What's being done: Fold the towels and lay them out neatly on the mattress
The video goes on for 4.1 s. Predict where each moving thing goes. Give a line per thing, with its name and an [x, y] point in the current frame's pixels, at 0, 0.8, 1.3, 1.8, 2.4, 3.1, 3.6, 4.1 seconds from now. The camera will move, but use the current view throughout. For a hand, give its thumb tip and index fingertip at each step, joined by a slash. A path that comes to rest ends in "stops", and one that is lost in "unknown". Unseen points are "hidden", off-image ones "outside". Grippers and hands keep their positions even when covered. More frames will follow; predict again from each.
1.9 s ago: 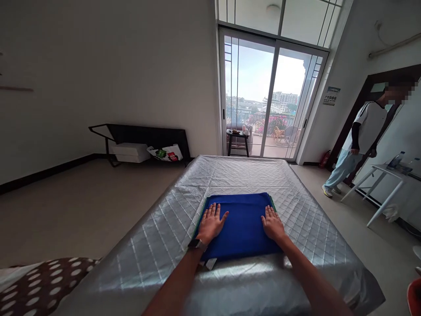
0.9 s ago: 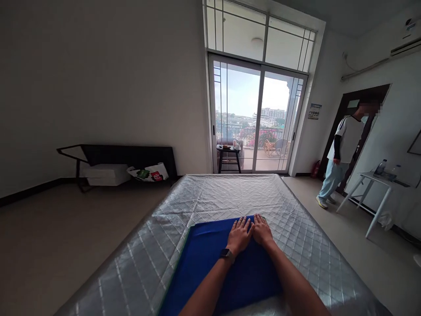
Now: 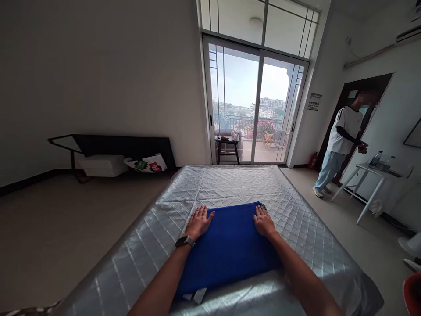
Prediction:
stack of folded blue and green towels: [231, 244] [231, 244] [231, 244] [231, 244] [232, 244] [235, 261] [235, 288] [236, 287]
left hand: [212, 212]/[205, 207] [211, 219]/[203, 212] [213, 225]/[212, 217] [226, 271]/[230, 251] [185, 287]/[193, 278] [168, 307]/[189, 296] outside outside
right hand: [253, 215]/[256, 206] [254, 214]/[256, 205] [261, 245]/[262, 230] [263, 251]/[262, 236] [278, 261]/[271, 258] [295, 271]/[286, 271] [300, 307]/[287, 299] [306, 306]/[288, 295]

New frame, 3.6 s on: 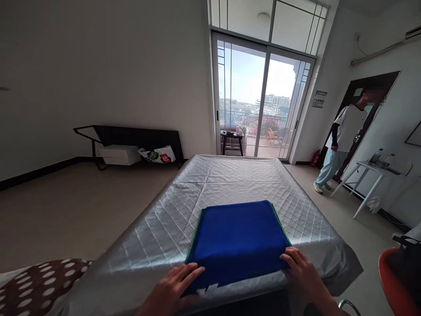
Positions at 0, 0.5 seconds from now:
left hand: [195, 285]/[204, 269] [188, 277]/[206, 266]

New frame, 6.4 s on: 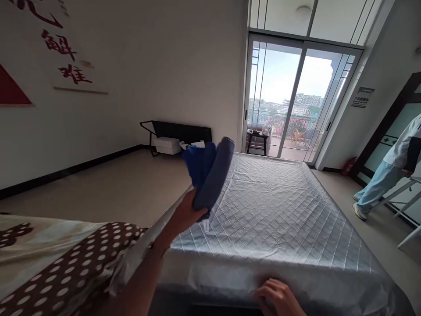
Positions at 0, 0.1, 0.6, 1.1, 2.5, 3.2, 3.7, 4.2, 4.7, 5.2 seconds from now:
gray-blue towel: [215, 178] [246, 201] [251, 222] [236, 195] [259, 203] [274, 220] [272, 218] [270, 218] [279, 224] [279, 227]
pair of rolled bright blue towels: [198, 163] [240, 182] [249, 202] [238, 184] [242, 170] stops
left hand: [204, 204]/[198, 185] [222, 220]/[228, 199] [219, 230]/[236, 211] [218, 192]/[231, 183] [223, 196]/[226, 193] [245, 223]/[254, 213] [253, 224]/[255, 218] [260, 223]/[261, 224] [272, 241]/[270, 250] [256, 227]/[252, 223]
right hand: [259, 296]/[253, 302] [262, 294]/[257, 298] [260, 244]/[252, 228] [243, 199]/[241, 183] [269, 193]/[270, 195] [346, 251]/[334, 245] unknown

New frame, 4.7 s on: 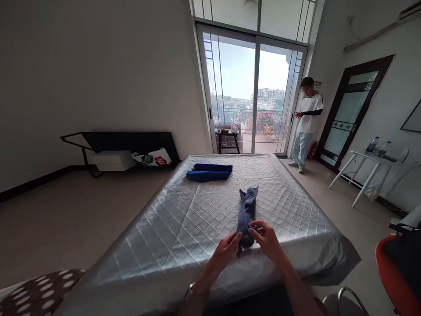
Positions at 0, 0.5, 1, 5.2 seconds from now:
gray-blue towel: [247, 215] [248, 219] [243, 218] [226, 223]
left hand: [241, 233]/[243, 242] [224, 225]/[222, 222] [257, 234]/[255, 216] [155, 210]/[153, 212]
right hand: [248, 228]/[249, 225] [267, 217]/[267, 215] [258, 225]/[256, 217] [285, 189]/[285, 190]

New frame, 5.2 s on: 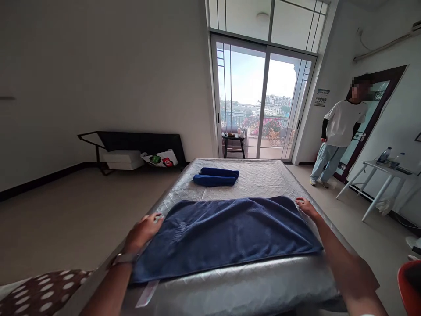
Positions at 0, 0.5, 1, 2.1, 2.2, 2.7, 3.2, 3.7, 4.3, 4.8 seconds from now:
left hand: [161, 215]/[159, 216] [176, 206]/[176, 203] [171, 207]/[175, 205] [194, 209]/[192, 203] stops
right hand: [294, 199]/[294, 200] [289, 196]/[285, 195] [289, 199]/[286, 196] [227, 206]/[225, 202] [218, 211]/[218, 206] [243, 204]/[240, 202] [265, 199]/[262, 200] [270, 204]/[270, 198] [280, 203]/[280, 197] [253, 203]/[254, 195]

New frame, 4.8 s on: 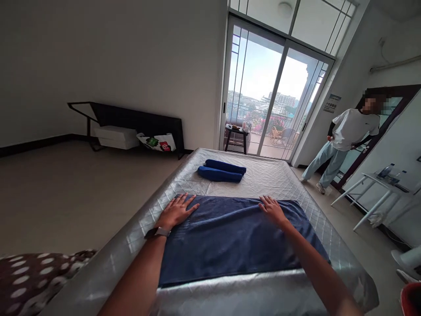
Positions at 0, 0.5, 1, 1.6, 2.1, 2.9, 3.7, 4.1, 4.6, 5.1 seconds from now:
right hand: [261, 204]/[261, 196] [276, 206]/[275, 199] [286, 207]/[287, 200] [234, 220]/[235, 207] [280, 204]/[280, 198] [286, 204]/[290, 199] [287, 204]/[289, 199] [264, 202]/[265, 193] [232, 220]/[232, 208] [284, 210]/[283, 203]

